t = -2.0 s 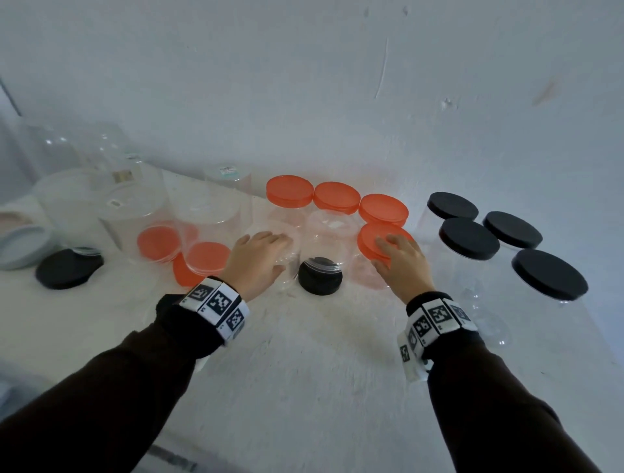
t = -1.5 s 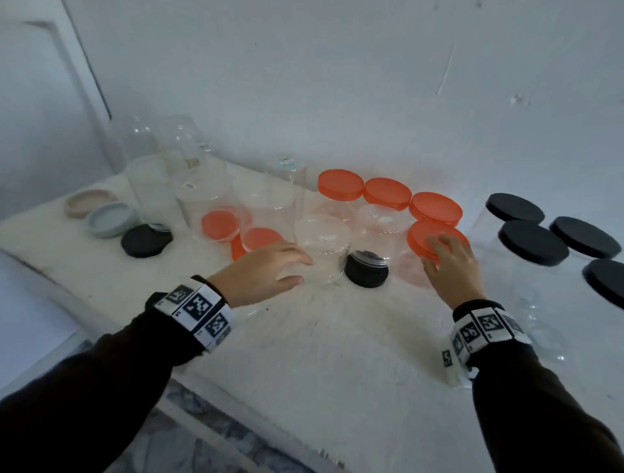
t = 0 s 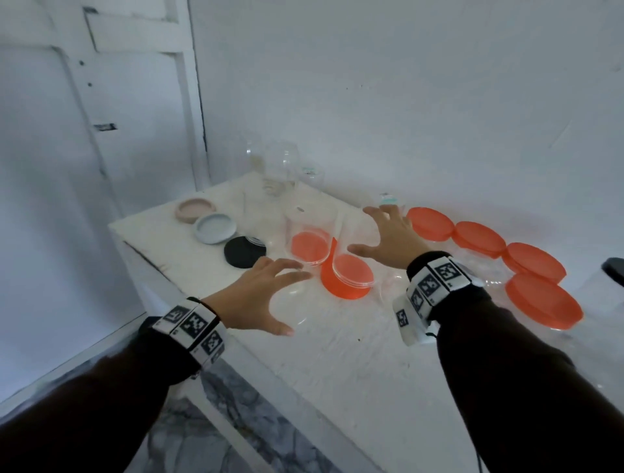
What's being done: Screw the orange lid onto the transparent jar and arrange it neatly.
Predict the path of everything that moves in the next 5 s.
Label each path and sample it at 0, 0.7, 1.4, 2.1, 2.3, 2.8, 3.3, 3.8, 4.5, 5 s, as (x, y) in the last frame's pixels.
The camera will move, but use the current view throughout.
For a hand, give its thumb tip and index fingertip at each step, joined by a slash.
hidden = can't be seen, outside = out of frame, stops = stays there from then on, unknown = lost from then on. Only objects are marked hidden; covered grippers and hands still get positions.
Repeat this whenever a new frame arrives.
clear plastic lid: (286, 305) (291, 259) (440, 268) (584, 341) (612, 369) outside outside outside (617, 403) (617, 403)
wide clear jar: (357, 249) (358, 238) (514, 269) (570, 389) (583, 411) (563, 429) (566, 432) (565, 425) (560, 429) (561, 430)
left hand: (296, 334)/(312, 272) (301, 293)/(306, 226) (460, 314)/(454, 234) (597, 391)/(607, 307) (623, 422)/outside outside outside (608, 461)/(576, 347) (609, 454)/(586, 361) (610, 453)/(581, 364)
right hand: (348, 247)/(366, 208) (352, 258)/(367, 190) (519, 312)/(575, 255) (578, 451)/(615, 389) (589, 470)/outside (597, 464)/(623, 414) (598, 464)/outside outside outside/(573, 359) (623, 453)/(574, 355)

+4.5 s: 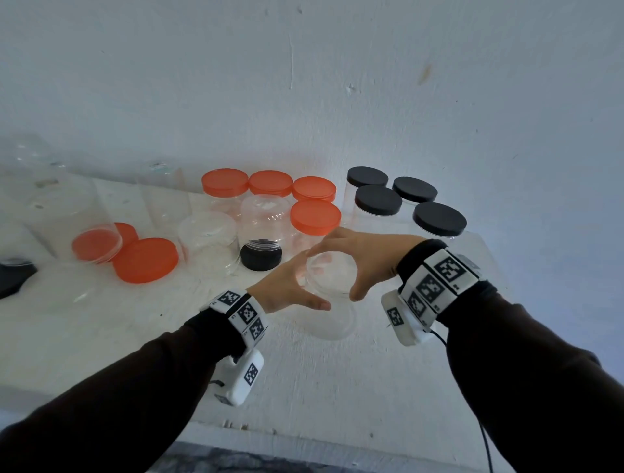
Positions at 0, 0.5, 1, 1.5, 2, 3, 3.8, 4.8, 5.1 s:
clear plastic lid: (332, 271) (332, 271) (335, 271) (335, 273) (337, 276) (334, 274) (187, 156) hidden hidden
wide clear jar: (330, 307) (330, 308) (333, 310) (333, 311) (335, 311) (336, 310) (212, 145) (179, 155) (180, 164)
left hand: (336, 309)/(330, 250) (335, 307)/(330, 254) (338, 309)/(331, 255) (338, 309)/(330, 256) (339, 310)/(331, 254) (334, 311)/(333, 259) (98, 188)/(93, 175) (99, 195)/(102, 189) (100, 195)/(102, 188)
right hand: (348, 299)/(306, 253) (335, 303)/(308, 249) (318, 291)/(315, 242) (328, 300)/(311, 246) (344, 305)/(305, 255) (331, 302)/(315, 242) (223, 172)/(231, 107) (186, 163)/(175, 131) (188, 172)/(173, 145)

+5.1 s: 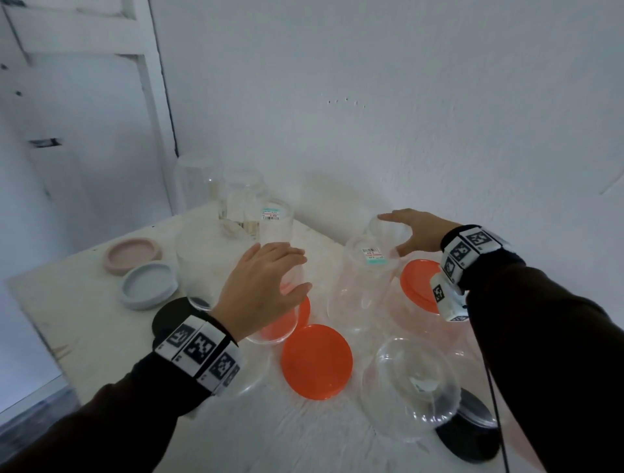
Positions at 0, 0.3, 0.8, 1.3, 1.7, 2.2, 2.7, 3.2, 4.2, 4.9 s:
tall clear jar with label: (361, 283) (361, 283) (361, 283) (361, 285) (383, 272) (415, 280) (414, 317) (379, 366) (314, 376) (331, 394)
black lid: (177, 318) (177, 318) (177, 318) (177, 318) (182, 321) (189, 326) (193, 331) (193, 331) (184, 330) (167, 332)
large clear container: (208, 261) (208, 261) (208, 261) (208, 261) (208, 261) (208, 261) (207, 272) (214, 270) (174, 289) (174, 289)
left hand: (309, 285)/(306, 263) (310, 285)/(307, 263) (311, 286)/(306, 263) (315, 283)/(308, 255) (265, 247)/(274, 226) (185, 335)/(187, 316) (214, 295)/(179, 263) (223, 285)/(198, 259) (187, 351)/(199, 295) (173, 357)/(196, 303)
right hand: (390, 256)/(380, 215) (394, 256)/(381, 230) (398, 210)/(389, 191) (364, 289)/(339, 237) (401, 293)/(382, 232) (436, 329)/(461, 253) (442, 422)/(496, 344) outside/(424, 380) outside/(335, 402) outside/(346, 399)

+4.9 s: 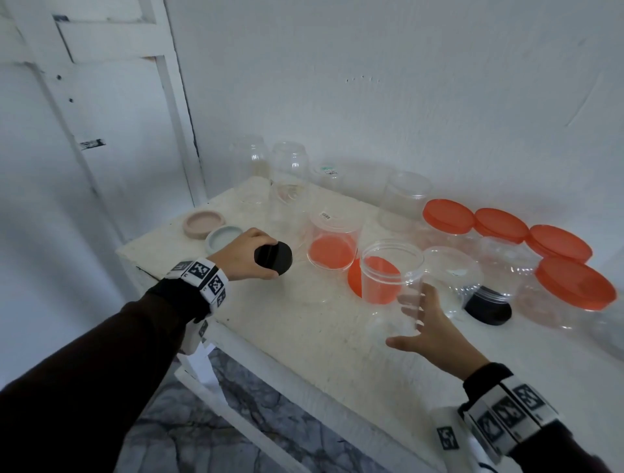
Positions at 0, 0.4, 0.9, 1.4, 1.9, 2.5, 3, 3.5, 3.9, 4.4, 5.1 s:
tall clear jar with label: (390, 293) (397, 301) (394, 313) (394, 310) (393, 313) stops
black lid: (273, 257) (326, 244) (416, 273) (413, 272) (407, 272) stops
left hand: (279, 275)/(278, 243) (327, 262)/(334, 225) (421, 296)/(424, 255) (401, 312)/(392, 228) (406, 311)/(406, 256) (403, 312)/(402, 263) (406, 312)/(403, 264) (409, 316)/(406, 265) (408, 316)/(407, 263) (411, 318)/(408, 262) (405, 318)/(407, 265)
right hand: (382, 340)/(406, 286) (390, 330)/(413, 285) (389, 326)/(413, 285) (426, 297)/(432, 232) (417, 298)/(374, 246) (374, 282)/(410, 256) (382, 289)/(391, 252) (381, 291)/(391, 255) (400, 307)/(373, 254) (404, 309)/(373, 254) (403, 304)/(375, 254)

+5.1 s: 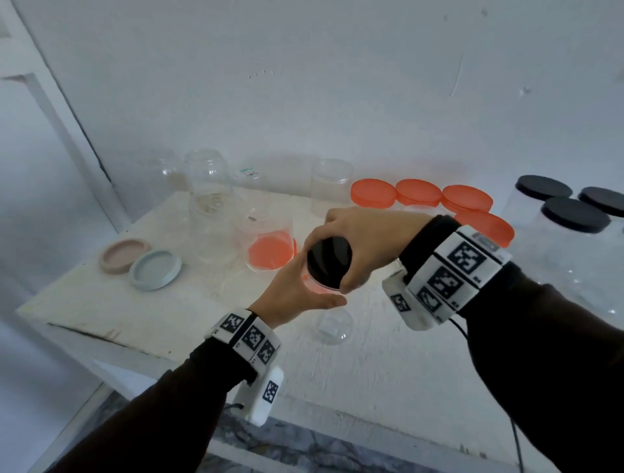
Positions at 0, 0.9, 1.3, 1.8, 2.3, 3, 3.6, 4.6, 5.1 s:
tall clear jar with label: (332, 303) (335, 305) (336, 306) (335, 306) (336, 306) (342, 308) (477, 312) (558, 290) (573, 291)
black lid: (332, 261) (336, 265) (339, 266) (337, 266) (338, 266) (350, 270) (508, 272) (603, 250) (609, 253)
left hand: (344, 301)/(336, 250) (345, 301)/(332, 250) (349, 302)/(335, 252) (349, 305)/(337, 253) (351, 304)/(337, 250) (344, 306)/(339, 260) (486, 304)/(487, 267) (559, 281)/(553, 255) (366, 272)/(366, 276)
right hand: (335, 290)/(301, 247) (329, 292)/(307, 251) (306, 275)/(327, 242) (323, 291)/(307, 245) (330, 292)/(307, 248) (329, 287)/(337, 254) (501, 289)/(494, 262) (605, 267)/(596, 246) (473, 256)/(468, 239)

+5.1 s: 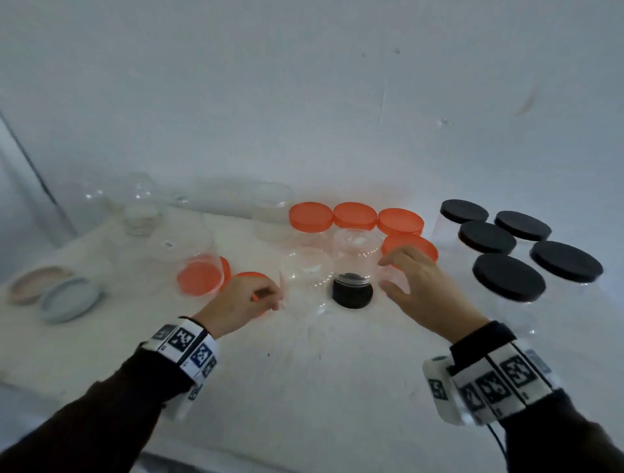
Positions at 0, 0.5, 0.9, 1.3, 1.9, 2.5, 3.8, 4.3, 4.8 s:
orange lid: (252, 287) (258, 295) (263, 297) (268, 304) (263, 285) (299, 304) (291, 320) stops
short clear jar: (307, 278) (302, 281) (310, 297) (323, 309) (308, 318) (299, 343) (289, 349) stops
left hand: (282, 299)/(281, 303) (263, 326)/(268, 275) (263, 323)/(272, 276) (273, 330)/(283, 282) (266, 307)/(270, 254) (302, 339)/(310, 277) (286, 354)/(297, 289) stops
right hand: (380, 281)/(378, 264) (292, 299)/(291, 246) (310, 322)/(296, 258) (317, 342)/(336, 279) (294, 349)/(329, 289) (301, 360)/(318, 315) (300, 347)/(264, 289) (275, 347)/(272, 285) (277, 345)/(266, 290)

